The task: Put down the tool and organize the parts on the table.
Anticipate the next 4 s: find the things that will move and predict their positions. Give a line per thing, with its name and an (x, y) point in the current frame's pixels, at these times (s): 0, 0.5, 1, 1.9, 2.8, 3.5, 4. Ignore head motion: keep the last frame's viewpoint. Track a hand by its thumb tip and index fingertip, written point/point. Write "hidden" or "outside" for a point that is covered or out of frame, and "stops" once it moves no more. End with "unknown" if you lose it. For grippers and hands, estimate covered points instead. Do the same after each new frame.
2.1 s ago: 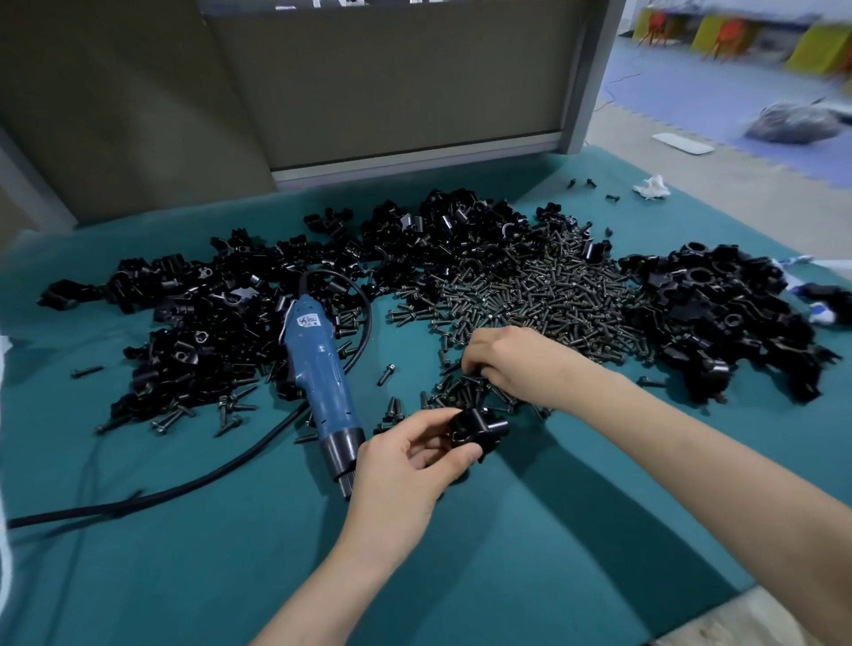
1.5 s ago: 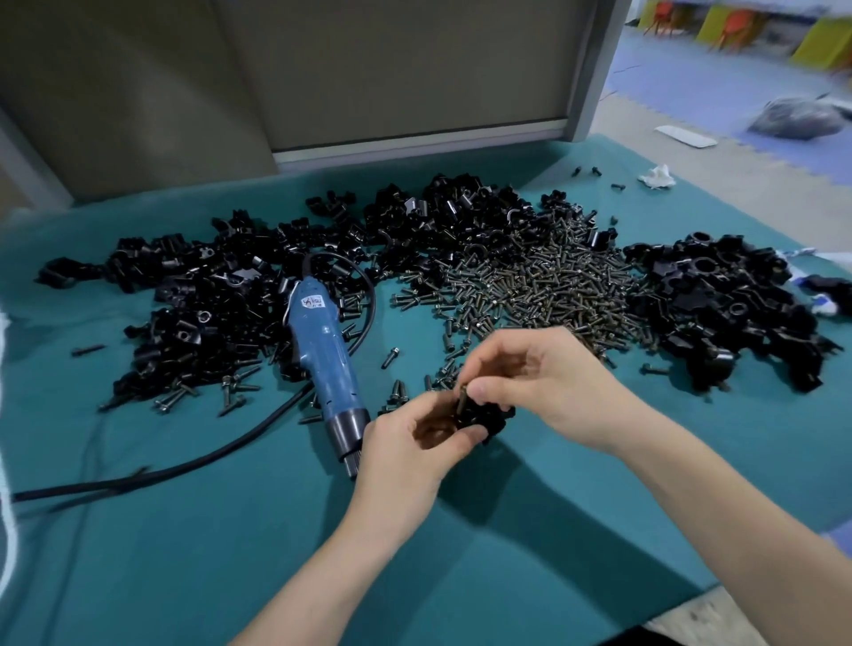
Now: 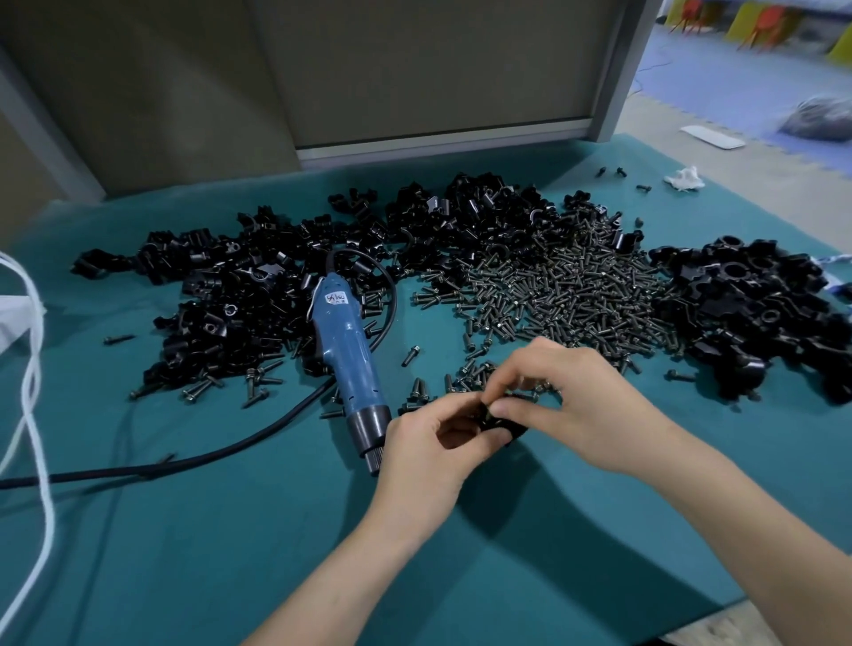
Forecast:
black clamp assembly: (501, 422) (489, 401) (471, 404) (448, 411) (463, 404) (452, 421) (409, 398)
metal bolt: (487, 414) (504, 399) (499, 393) (481, 388) (493, 387) (481, 395) (432, 370)
left hand: (512, 432)/(513, 393) (498, 411)/(477, 346) (500, 416)/(487, 371) (479, 410)/(474, 386) (493, 415)/(475, 381) (481, 414)/(490, 388) (449, 394)/(442, 358)
right hand: (489, 405)/(482, 404) (524, 375)/(518, 373) (514, 380)/(511, 383) (482, 415)/(496, 393) (493, 408)/(500, 376) (488, 419)/(487, 383) (475, 397)/(471, 365)

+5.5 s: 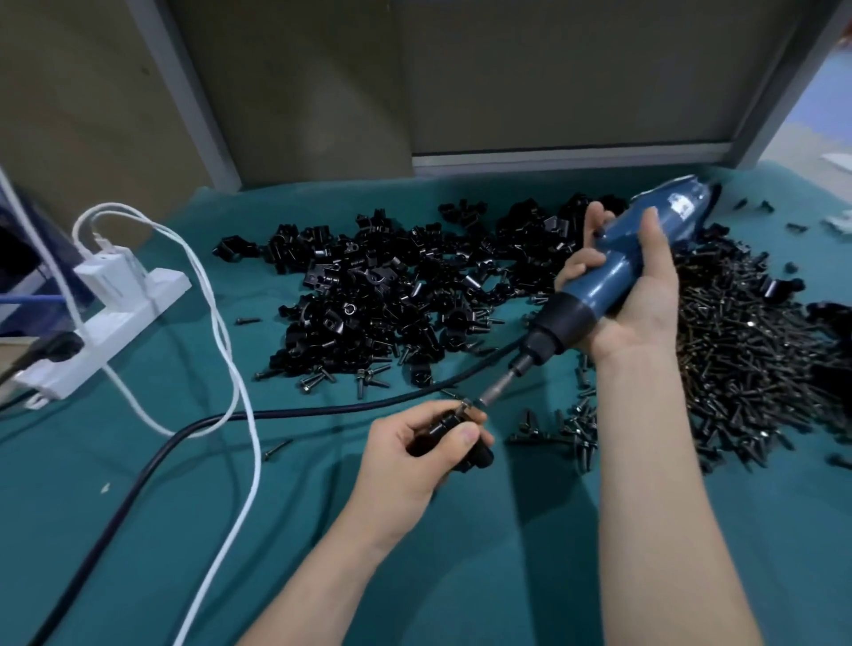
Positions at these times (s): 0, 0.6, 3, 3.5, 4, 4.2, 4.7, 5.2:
blue electric screwdriver: (607, 276) (616, 280) (638, 254) (650, 254) (662, 254) (664, 254) (698, 255) (697, 251)
black clamp assembly: (453, 440) (453, 444) (434, 436) (436, 440) (449, 462) (451, 459) (460, 489) (424, 422)
metal bolt: (465, 408) (464, 410) (458, 421) (446, 416) (451, 419) (454, 415) (473, 437) (433, 394)
left hand: (481, 429)/(490, 420) (473, 426)/(490, 417) (480, 440)/(466, 421) (478, 444)/(477, 441) (477, 445)/(491, 465) (479, 444)/(488, 463) (489, 454)/(507, 487) (459, 408)/(457, 419)
right hand: (639, 209)/(602, 217) (664, 201)/(616, 221) (706, 177)/(632, 198) unknown

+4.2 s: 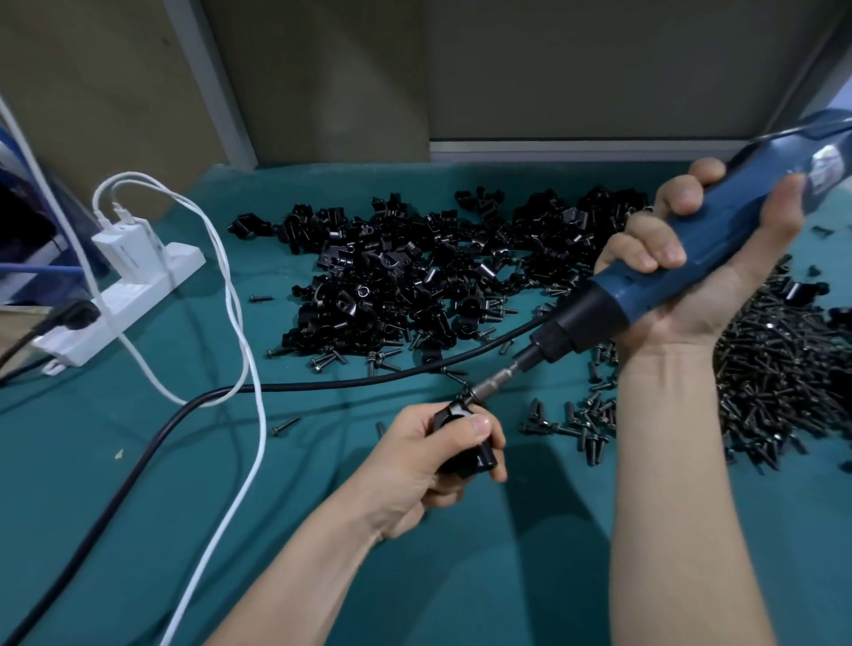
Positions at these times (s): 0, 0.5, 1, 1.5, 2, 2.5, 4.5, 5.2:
blue electric screwdriver: (692, 246) (728, 249) (729, 244) (508, 336) (502, 372) stops
black clamp assembly: (463, 442) (472, 471) (435, 405) (415, 387) (424, 393) (429, 400) (472, 364) (459, 353)
metal bolt: (467, 400) (487, 421) (445, 379) (433, 367) hidden hidden hidden hidden
left hand: (492, 429)/(500, 448) (503, 438)/(519, 472) (471, 394)/(469, 404) (456, 383)/(446, 379) (456, 388)/(431, 374) (450, 390)/(440, 392) (458, 324)/(492, 359) (471, 380)/(442, 388)
right hand: (768, 185)/(697, 178) (787, 206)/(727, 169) (800, 153)/(698, 174) (469, 305)/(490, 303) (407, 341)/(456, 395) (432, 349)/(459, 397) (527, 350)/(501, 362) (482, 345)/(466, 355)

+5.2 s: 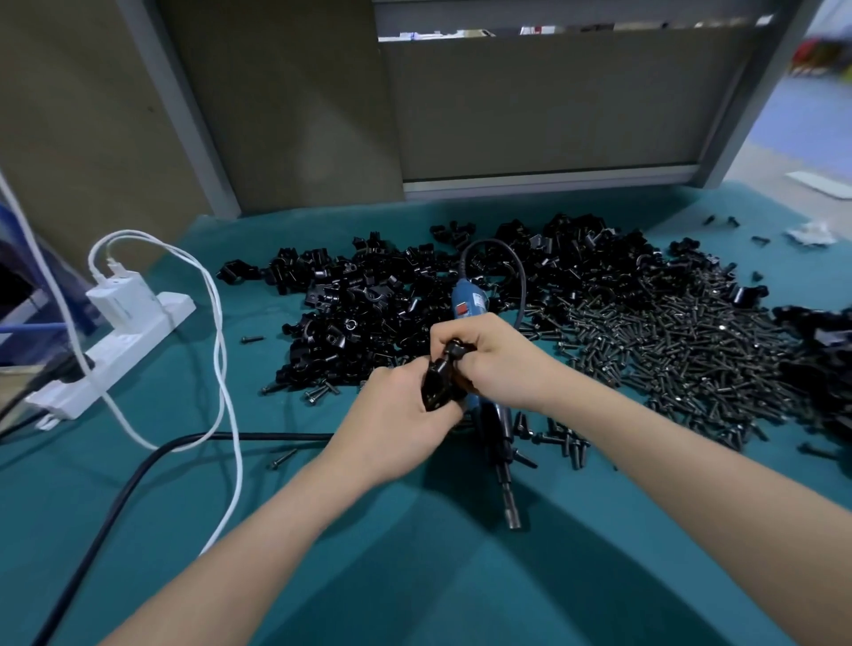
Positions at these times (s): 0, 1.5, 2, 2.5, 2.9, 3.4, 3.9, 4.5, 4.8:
black clamp assembly: (445, 373) (438, 366) (431, 372) (432, 364) (406, 369) (427, 379) (443, 385) (700, 453) outside
left hand: (458, 397)/(432, 406) (432, 375)/(432, 323) (435, 373)/(422, 362) (405, 344)/(408, 389) (387, 341)/(399, 364) (438, 373)/(436, 340) (438, 362)/(445, 353) (675, 453)/(701, 405) (601, 463)/(613, 411)
right hand: (465, 364)/(451, 374) (476, 377)/(434, 374) (463, 369)/(446, 372) (479, 369)/(442, 349) (451, 365)/(453, 353) (462, 323)/(492, 379) (473, 335)/(496, 385) (717, 410)/(665, 393) outside

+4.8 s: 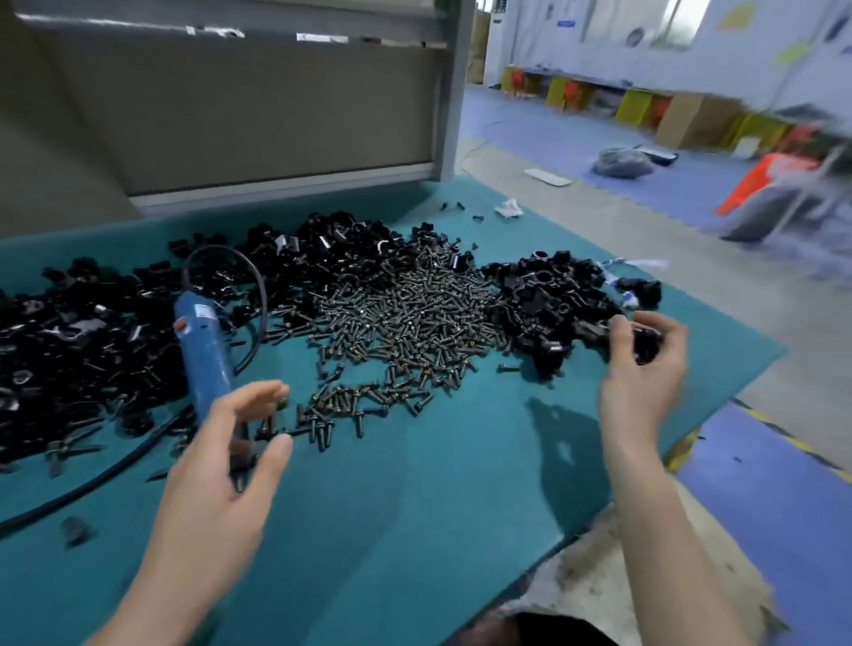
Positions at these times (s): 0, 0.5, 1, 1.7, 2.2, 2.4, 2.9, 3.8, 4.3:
black clamp half: hidden hidden (355, 277) (269, 351) (287, 328) (279, 323) (231, 368) (231, 350) (217, 364)
black clamp body: hidden hidden hidden hidden (65, 262) (140, 314) (192, 398) (182, 382) (189, 383)
left hand: (289, 437)/(290, 384) (178, 433)/(149, 381) (177, 430)/(154, 382) (97, 306)/(99, 271) (36, 249)/(50, 249) (118, 315)/(139, 291) (186, 382)/(206, 355) (173, 388)/(195, 364) (209, 393)/(191, 358)
right hand: (623, 320)/(632, 317) (446, 293)/(441, 288) (350, 280)/(357, 271) (277, 358)/(258, 341) (295, 334)/(290, 325) (293, 336)/(290, 329) (221, 391)/(233, 364) (238, 359)/(236, 342) (217, 379)/(209, 346)

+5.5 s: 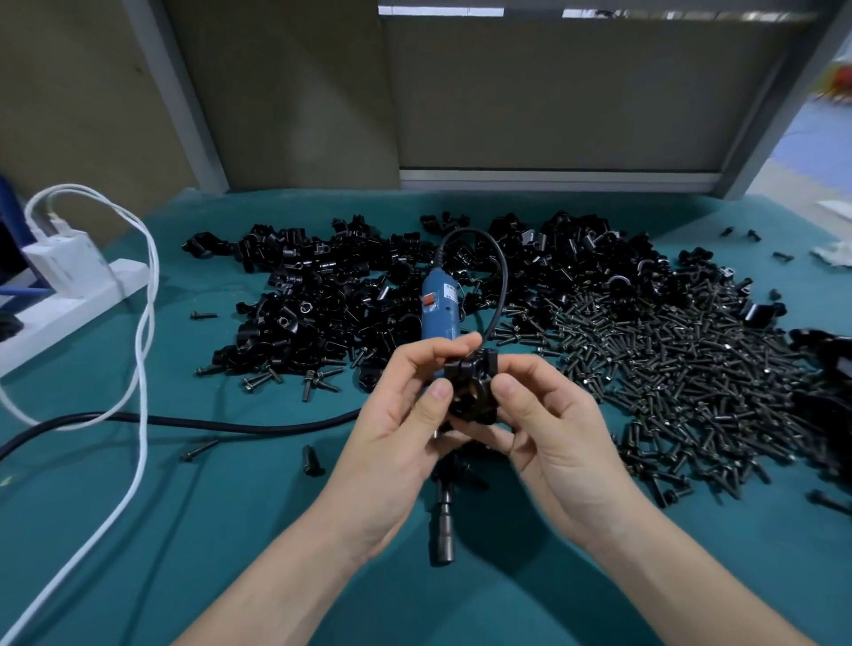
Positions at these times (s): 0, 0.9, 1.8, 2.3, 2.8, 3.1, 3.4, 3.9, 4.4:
black clamp half: (483, 386) (444, 411) (461, 414) (457, 413) (463, 409) (457, 407) (453, 403) (462, 397) (487, 395)
black clamp body: (462, 389) (426, 397) (439, 406) (439, 413) (445, 410) (439, 410) (436, 409) (443, 405) (456, 395)
metal bolt: hidden hidden (502, 313) (470, 402) (473, 399) (466, 402) (455, 413) (457, 402) (498, 385)
left hand: (453, 384)/(477, 357) (446, 388)/(450, 338) (469, 405)/(466, 370) (490, 411)/(490, 376) (494, 423)/(482, 348) (495, 418)/(479, 344) (482, 427)/(474, 338) (470, 421)/(470, 320) (482, 405)/(489, 334)
right hand: (496, 381)/(474, 366) (559, 322)/(541, 318) (509, 318)/(509, 317) (480, 408)/(462, 405) (470, 399)/(467, 390) (470, 424)/(468, 415) (454, 432)/(455, 419) (459, 409)/(475, 398) (505, 400)/(505, 386)

